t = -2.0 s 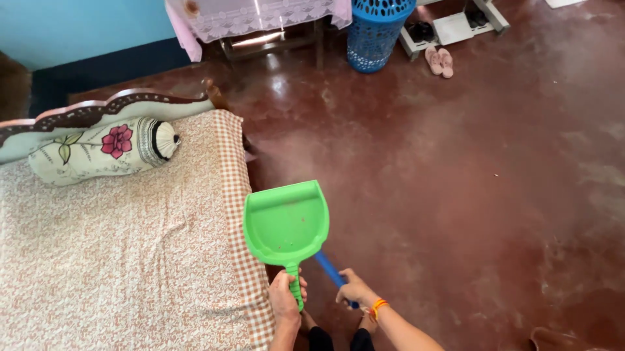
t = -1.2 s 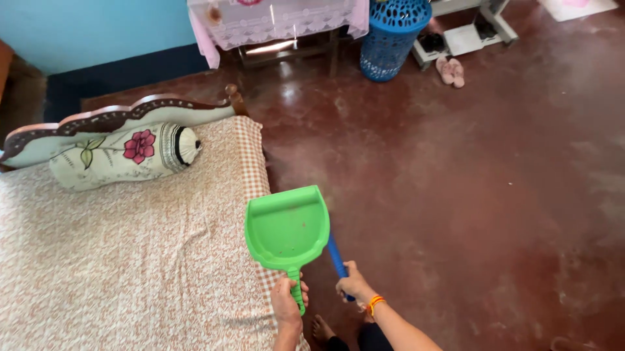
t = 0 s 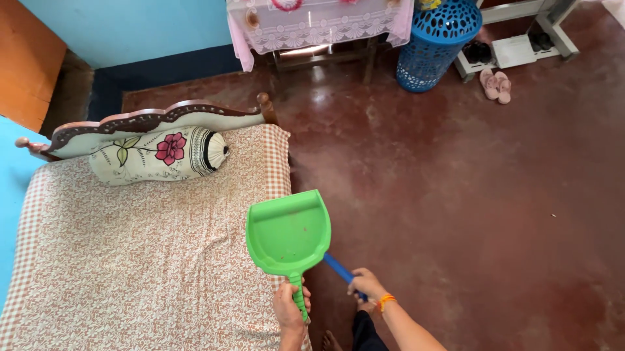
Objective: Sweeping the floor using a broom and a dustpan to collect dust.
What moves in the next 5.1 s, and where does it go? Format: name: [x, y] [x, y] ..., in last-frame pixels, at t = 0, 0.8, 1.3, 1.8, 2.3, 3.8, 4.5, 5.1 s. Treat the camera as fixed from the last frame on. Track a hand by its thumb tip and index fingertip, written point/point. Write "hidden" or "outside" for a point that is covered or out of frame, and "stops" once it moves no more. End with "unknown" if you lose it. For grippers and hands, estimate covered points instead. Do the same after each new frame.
green plastic dustpan: [290, 239] [304, 219] [316, 208] [317, 195] [289, 203] [265, 168] [273, 152] [287, 136]
blue-handled grass broom: [332, 262] [346, 242] [404, 215] [335, 240] [338, 196] [315, 176] [314, 144] [370, 136]
left hand: [293, 286]/[302, 280] [307, 265]/[316, 259] [320, 252]/[328, 248] [317, 236]/[325, 233] [291, 243]/[300, 239] [267, 206]/[274, 208] [277, 188]/[283, 188] [291, 169]/[297, 167]
right hand: [350, 290]/[352, 272] [362, 272]/[365, 256] [408, 250]/[413, 241] [357, 269]/[354, 251] [353, 236]/[356, 222] [328, 200]/[334, 191] [328, 176]/[334, 169] [358, 163]/[361, 165]

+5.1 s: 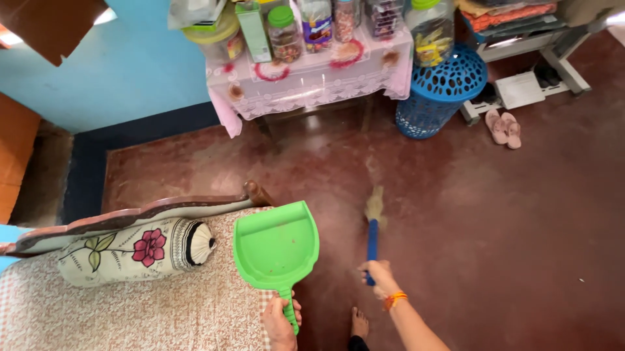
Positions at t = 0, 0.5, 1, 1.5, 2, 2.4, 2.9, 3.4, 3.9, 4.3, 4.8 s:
green plastic dustpan: [277, 253] [284, 242] [283, 225] [279, 210] [276, 192] [280, 193] [288, 180] [275, 174] [269, 172] [267, 184] [273, 182]
blue-handled grass broom: [373, 231] [343, 245] [357, 211] [358, 228] [324, 194] [352, 216] [338, 176] [334, 170] [294, 137] [299, 135] [310, 133]
left hand: [283, 300]/[291, 292] [289, 288]/[298, 283] [284, 269]/[293, 264] [277, 252]/[286, 248] [270, 231]/[279, 228] [270, 231]/[280, 230] [279, 214]/[288, 214] [272, 207]/[280, 206] [264, 202]/[271, 202] [260, 215]/[267, 216] [267, 211]/[273, 212]
right hand: [361, 266]/[365, 267] [356, 281]/[361, 280] [341, 260]/[343, 263] [359, 266]/[362, 265] [322, 241]/[332, 233] [350, 250]/[357, 248] [334, 221]/[345, 213] [338, 209]/[345, 204] [306, 174]/[310, 170] [297, 174]/[299, 173] [306, 171]/[304, 173]

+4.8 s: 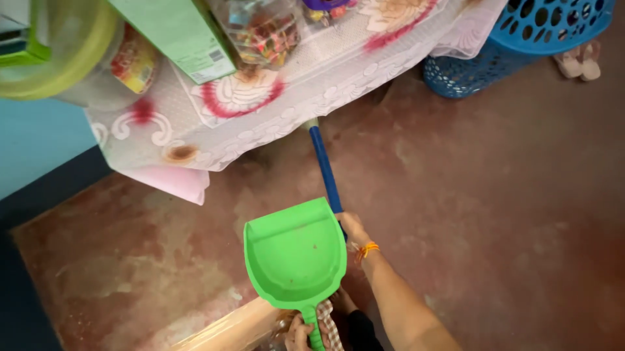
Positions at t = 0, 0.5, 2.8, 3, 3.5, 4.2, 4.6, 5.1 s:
green plastic dustpan: [296, 261] [311, 232] [352, 206] [367, 195] [382, 181] [434, 182] [421, 165] [411, 157]
blue-handled grass broom: [320, 151] [356, 188] [469, 236] [504, 230] [488, 209] [498, 210] [501, 104] [483, 123]
left hand: [308, 325]/[316, 316] [317, 292]/[325, 283] [356, 254]/[367, 250] [355, 251]/[367, 249] [361, 240]/[372, 236] [410, 233]/[419, 237] [396, 213]/[405, 218] [387, 201]/[394, 205]
right hand: [333, 216]/[330, 219] [354, 306]/[358, 295] [459, 296]/[461, 297] [460, 279]/[463, 281] [480, 268]/[482, 268] [510, 261]/[509, 241] [516, 196]/[520, 170] [494, 183]/[492, 180]

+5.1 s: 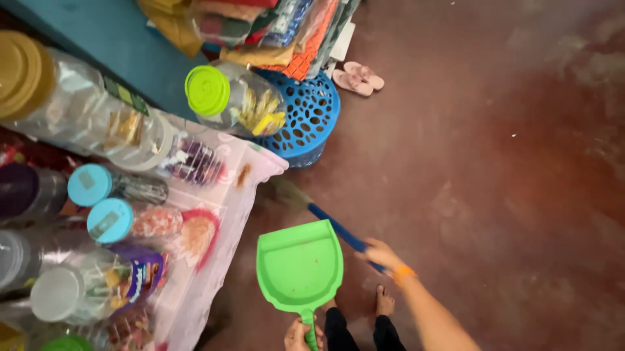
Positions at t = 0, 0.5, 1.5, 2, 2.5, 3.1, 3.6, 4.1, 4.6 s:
green plastic dustpan: [301, 272] [331, 255] [329, 282] [353, 289] [370, 287] [392, 292] [438, 307] [473, 303] [484, 298]
blue-handled grass broom: [323, 215] [393, 212] [382, 305] [393, 315] [416, 311] [454, 306] [401, 320] [539, 347] [442, 323]
left hand: [306, 323]/[315, 317] [322, 304]/[332, 302] [319, 339]/[327, 337] [326, 337]/[334, 342] [335, 327]/[342, 332] [352, 326]/[358, 331] [394, 339]/[401, 344] [425, 331]/[433, 340] [433, 321]/[439, 329]
right hand: [357, 254]/[359, 245] [406, 276]/[416, 265] outside/[402, 330] [393, 332]/[393, 329] [380, 309]/[381, 314] [414, 336]/[420, 334] [395, 326]/[390, 324] outside [426, 325]/[428, 327]

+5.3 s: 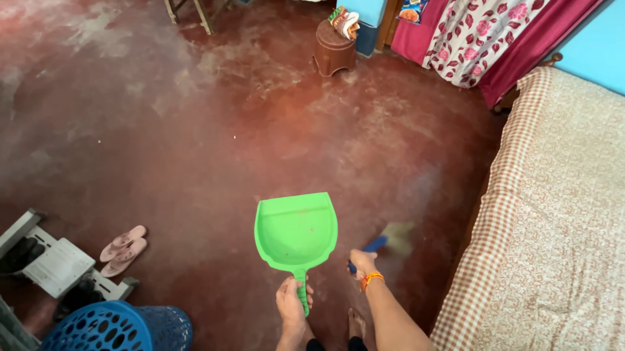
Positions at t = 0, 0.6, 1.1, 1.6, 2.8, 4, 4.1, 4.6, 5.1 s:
green plastic dustpan: [297, 236] [295, 224] [326, 219] [358, 214] [403, 209] [403, 186] [401, 187] [404, 178] [405, 171]
blue-handled grass broom: [378, 243] [346, 197] [395, 268] [399, 201] [459, 224] [436, 233] [416, 230] [435, 199] [417, 214]
left hand: [297, 282]/[306, 279] [291, 268]/[299, 266] [319, 261]/[327, 260] [347, 254]/[355, 254] [390, 247]/[396, 250] [389, 220]/[395, 223] [387, 221]/[394, 223] [389, 211]/[396, 214] [388, 201]/[395, 205]
right hand: [352, 254]/[364, 254] [350, 239]/[353, 232] [378, 265]/[379, 266] [402, 251]/[409, 238] [439, 250]/[449, 246] [421, 244]/[430, 247] [412, 242]/[416, 240] [430, 212]/[435, 205] [415, 218]/[419, 220]

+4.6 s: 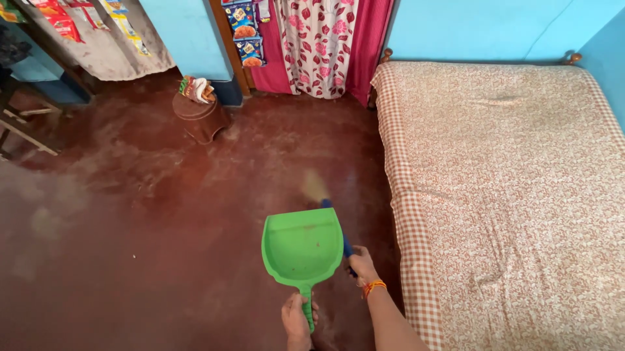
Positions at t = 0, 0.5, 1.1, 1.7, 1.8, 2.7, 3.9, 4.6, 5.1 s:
green plastic dustpan: [303, 252] [301, 243] [295, 232] [292, 217] [293, 212] [315, 194] [322, 174] [319, 159] [310, 154]
blue-handled grass broom: [347, 245] [340, 264] [338, 200] [335, 247] [335, 222] [356, 206] [367, 168] [352, 192] [354, 176]
left hand: [303, 297]/[312, 295] [297, 286]/[306, 285] [290, 274]/[299, 273] [292, 259]/[300, 257] [293, 254]/[301, 252] [317, 233]/[325, 231] [321, 209]/[329, 208] [315, 193]/[322, 192] [307, 186]/[314, 187]
right hand: [347, 262]/[351, 248] [340, 271]/[346, 268] [339, 242]/[345, 232] [325, 240]/[325, 237] [331, 228]/[331, 221] [363, 214]/[364, 211] [375, 205]/[380, 192] [356, 201]/[356, 189] [352, 199]/[362, 194]

